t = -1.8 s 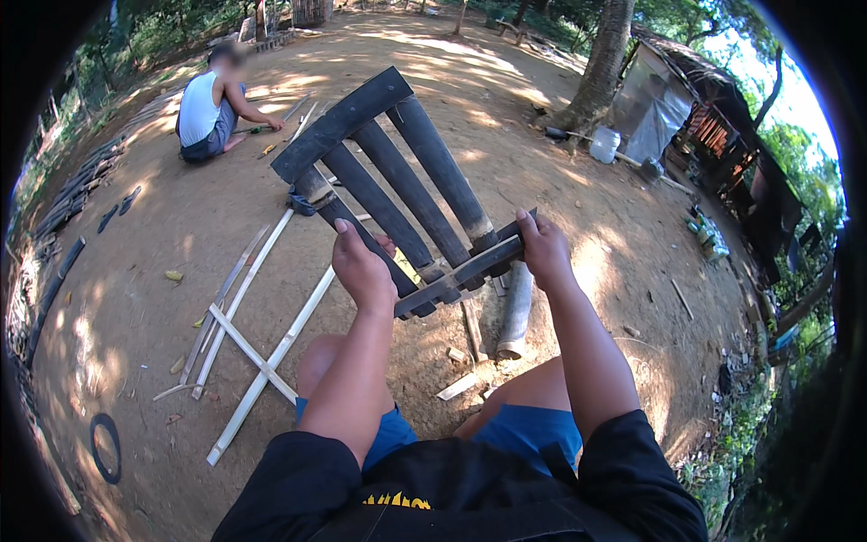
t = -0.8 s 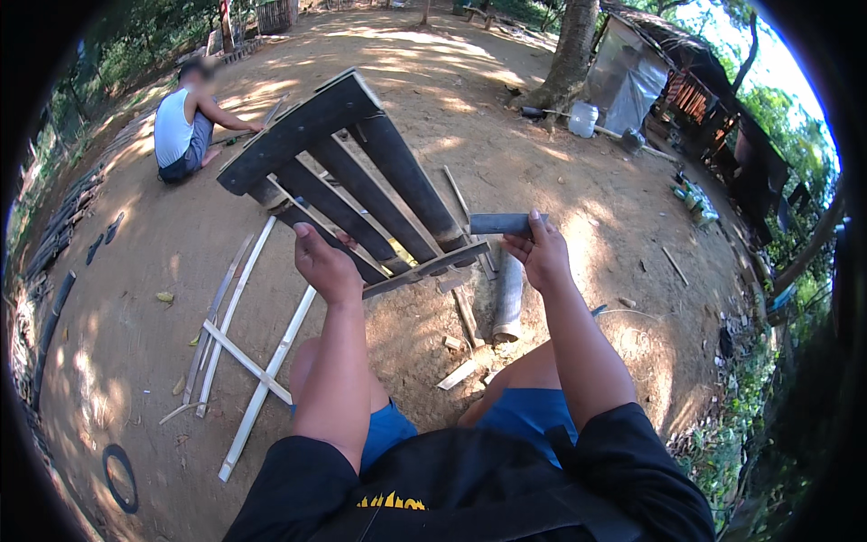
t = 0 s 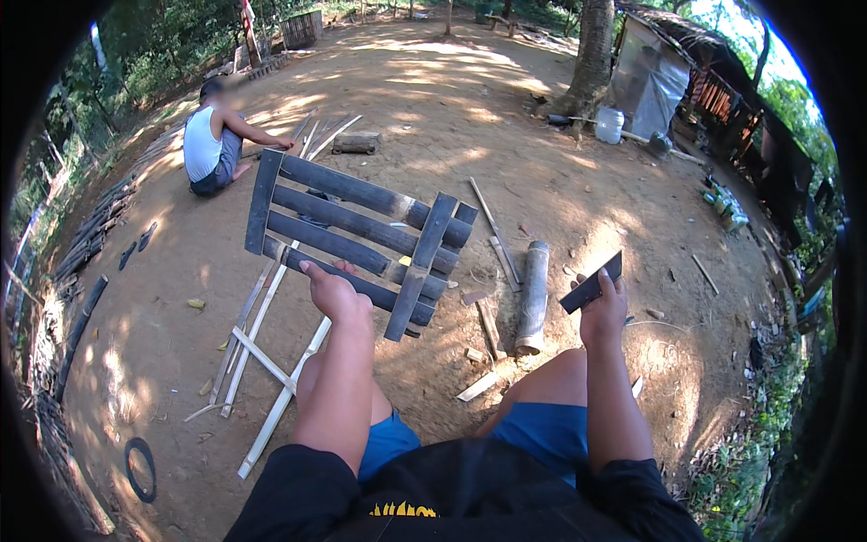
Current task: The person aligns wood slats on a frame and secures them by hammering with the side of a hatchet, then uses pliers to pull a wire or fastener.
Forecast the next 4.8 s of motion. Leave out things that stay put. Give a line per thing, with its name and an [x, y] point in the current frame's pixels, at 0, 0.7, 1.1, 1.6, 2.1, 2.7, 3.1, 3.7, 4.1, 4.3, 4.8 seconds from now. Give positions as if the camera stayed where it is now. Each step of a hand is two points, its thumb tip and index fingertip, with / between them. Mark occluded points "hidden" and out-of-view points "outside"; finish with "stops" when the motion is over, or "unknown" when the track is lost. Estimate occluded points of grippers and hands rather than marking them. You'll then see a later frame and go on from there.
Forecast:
slatted bamboo frame: [355, 237] [377, 245] [377, 245] [374, 246] [372, 246] [367, 247] [366, 247] [358, 264] [345, 318] [329, 325] [341, 308]
short bamboo offcut: [591, 283] [479, 319] [480, 312] [481, 313] [492, 317] [491, 320] [491, 323] [493, 336] [479, 322] [471, 314] [479, 323]
bamboo cross slat: [421, 267] [445, 260] [448, 259] [444, 258] [441, 257] [439, 256] [438, 257] [451, 279] [462, 362] [449, 380] [436, 389]
left hand: [302, 265]/[327, 259] [332, 291]/[354, 278] [336, 293]/[358, 280] [334, 294]/[355, 280] [331, 293]/[352, 278] [328, 294]/[349, 279] [327, 295]/[349, 277] [308, 289]/[333, 262] [319, 283]/[333, 285] [302, 292]/[332, 288] [307, 270]/[348, 257]
right hand: [602, 269]/[600, 269] [448, 317]/[459, 306] [448, 314]/[463, 301] [451, 315]/[463, 298] [464, 318]/[477, 296] [462, 321]/[476, 300] [463, 325]/[478, 305] [467, 335]/[479, 322] [473, 338]/[464, 337] [485, 318]/[452, 336] [453, 325]/[431, 331]

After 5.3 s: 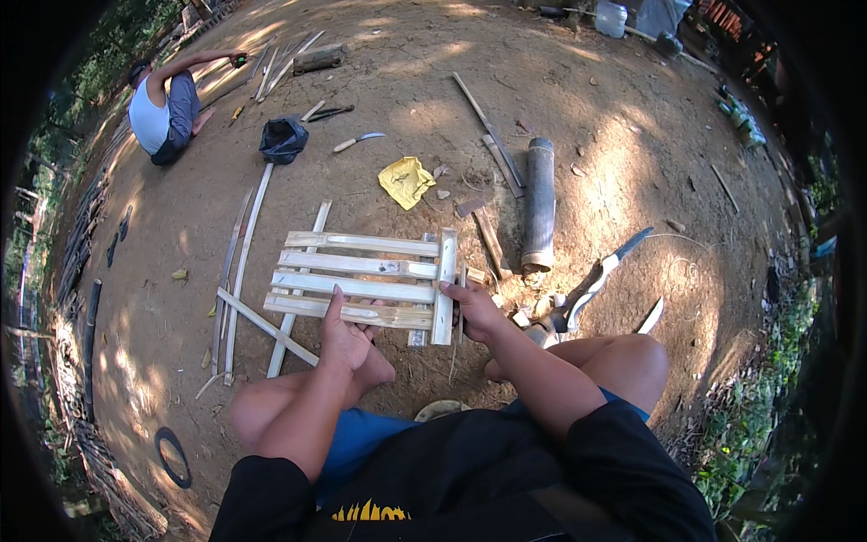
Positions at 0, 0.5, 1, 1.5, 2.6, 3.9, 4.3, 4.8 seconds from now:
slatted bamboo frame: [366, 279] [329, 249] [341, 247] [391, 262] stops
short bamboo offcut: [462, 291] [454, 280] [446, 283] stops
bamboo cross slat: [419, 333] [395, 268] [404, 251] [422, 239] stops
wooden-handled hatchet: [488, 240] [488, 240] [488, 227] [471, 235] [448, 265] [440, 259] [423, 263] [444, 260]
left hand: [337, 290]/[355, 287] [326, 267]/[329, 264] [347, 254]/[347, 255] [397, 279]/[406, 282] unknown
right hand: [443, 282]/[440, 284] [442, 285]/[460, 280] [500, 272]/[509, 251] [487, 274]/[487, 273] [455, 313]/[457, 319] [447, 309]/[449, 316] stops

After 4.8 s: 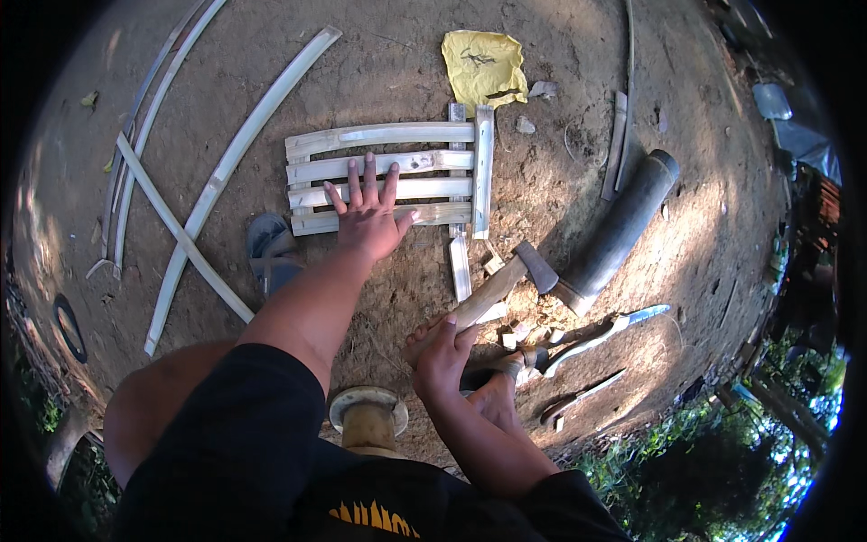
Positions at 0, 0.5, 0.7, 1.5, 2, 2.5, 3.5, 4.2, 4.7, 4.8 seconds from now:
slatted bamboo frame: [387, 176] [387, 176] [387, 176] [386, 172] [392, 164] [394, 170] [409, 157] [416, 153] [400, 95] [389, 98]
bamboo cross slat: [458, 172] [458, 172] [458, 172] [458, 172] [470, 173] [490, 167] stops
wooden-handled hatchet: [493, 290] [490, 282] [460, 263] [504, 322] [519, 352] [633, 424] [603, 350] [551, 334] [562, 290] [572, 286]
right hand: [442, 313]/[441, 317] [445, 309]/[445, 314] [429, 308]/[429, 312] [471, 339]/[477, 342] [482, 347]/[502, 330] [523, 338]/[542, 320] [563, 343]/[590, 321] [529, 340]/[549, 318] [494, 276]/[522, 256] [498, 248]/[522, 228]

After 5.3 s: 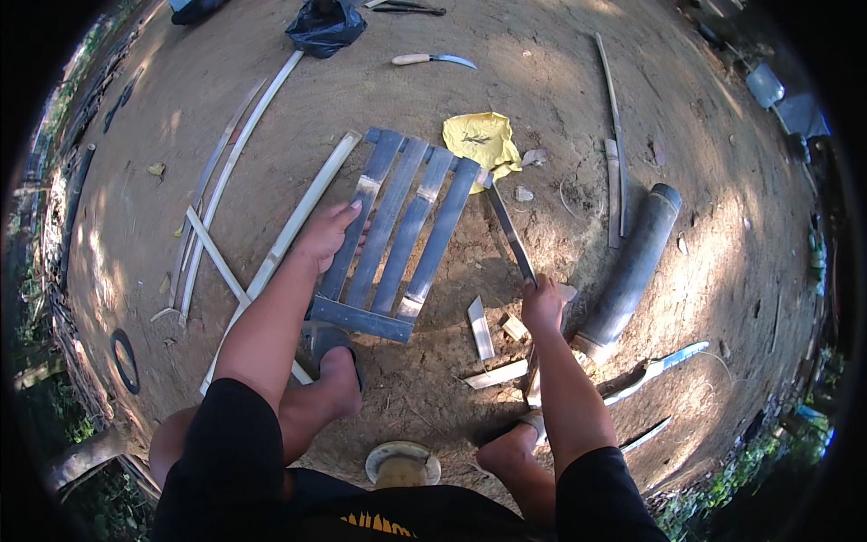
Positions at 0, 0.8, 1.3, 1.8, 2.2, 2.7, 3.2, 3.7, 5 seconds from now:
slatted bamboo frame: [393, 230] [415, 253] [439, 208] [437, 203] [430, 198] stops
bamboo cross slat: [508, 228] [568, 253] [545, 244] [482, 244] [429, 251] [431, 246] [450, 235] [425, 257] [427, 265]
left hand: [360, 202]/[369, 211] [455, 246]/[434, 230] [408, 213]/[378, 207] [436, 276]/[407, 253] [404, 264]/[381, 229] [404, 261]/[400, 242] [452, 288]/[438, 275] [386, 265]/[381, 258] [384, 249]/[376, 247]
right hand: [528, 283]/[535, 281] [610, 311]/[602, 314] [596, 299]/[586, 303] [556, 269]/[549, 280] [485, 250]/[487, 263] [482, 236]/[487, 236] [476, 268]/[490, 254] [474, 278]/[470, 255] [477, 286]/[474, 264]

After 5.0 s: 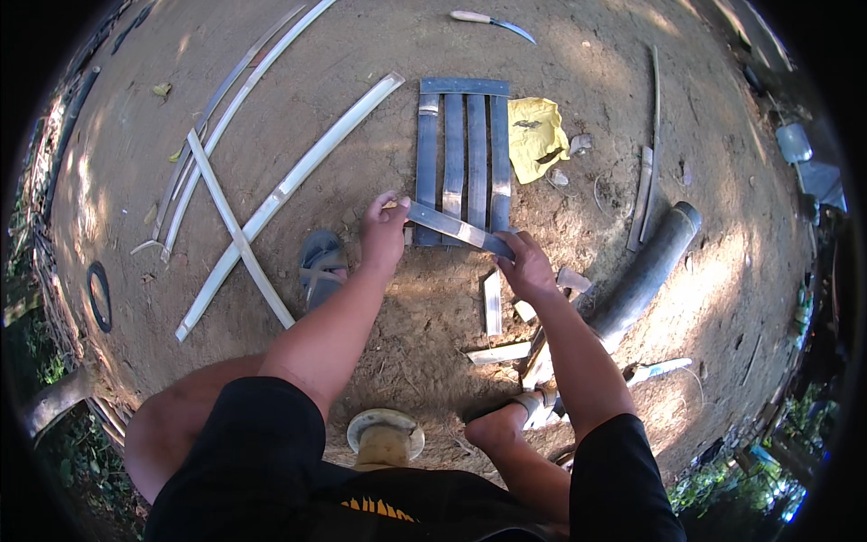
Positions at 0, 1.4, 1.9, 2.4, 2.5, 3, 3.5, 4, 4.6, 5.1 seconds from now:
bamboo cross slat: [458, 229] [493, 299] [493, 300] [486, 296] [489, 296] [494, 302] [497, 305] [492, 300] [491, 299] [502, 299]
wooden-handled hatchet: [542, 350] [537, 336] [568, 331] [582, 318] [612, 328] [572, 341] [519, 330] [558, 328] [570, 334] [540, 327]
left hand: [406, 203]/[395, 200] [476, 326]/[476, 329] [477, 323]/[475, 334] [468, 322]/[466, 330] [469, 323]/[468, 331] [479, 327]/[478, 337] [483, 328]/[485, 337] stops
right hand: [497, 259]/[498, 236] [514, 369]/[516, 365] [542, 356]/[546, 354] [552, 349]/[552, 347] [561, 346]/[560, 344] [529, 358]/[533, 360] [498, 359]/[506, 356] [527, 359]/[538, 356] [531, 361]/[541, 355] [513, 358]/[521, 356]

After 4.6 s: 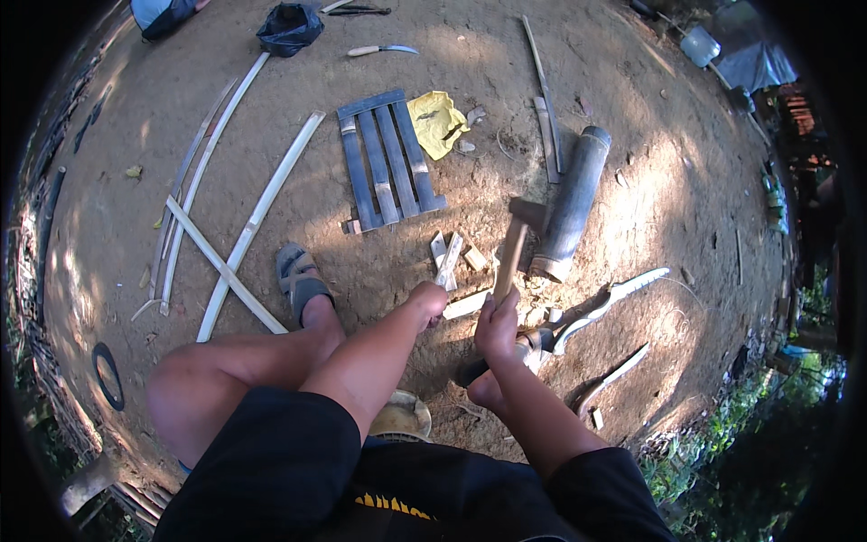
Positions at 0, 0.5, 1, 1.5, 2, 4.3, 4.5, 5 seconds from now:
bamboo cross slat: [447, 263] [456, 260] [449, 259] [467, 228] [488, 190] [463, 202] [467, 204] [478, 203]
wooden-handled hatchet: [512, 253] [492, 266] [496, 292] [475, 287] [542, 195] [551, 256] [530, 197] [519, 207]
left hand: [443, 295]/[449, 302] [446, 296]/[453, 300] [443, 280]/[442, 291] [437, 254]/[450, 264] [456, 237]/[501, 244] [457, 220]/[441, 241] [463, 224]/[449, 249] [472, 226]/[459, 253]
right hand: [493, 295]/[502, 289] [483, 307]/[491, 305] [484, 330]/[498, 315] [449, 326]/[476, 312] [512, 219]/[507, 229] [553, 296]/[560, 272] [529, 243]/[539, 219] [524, 245]/[531, 225]

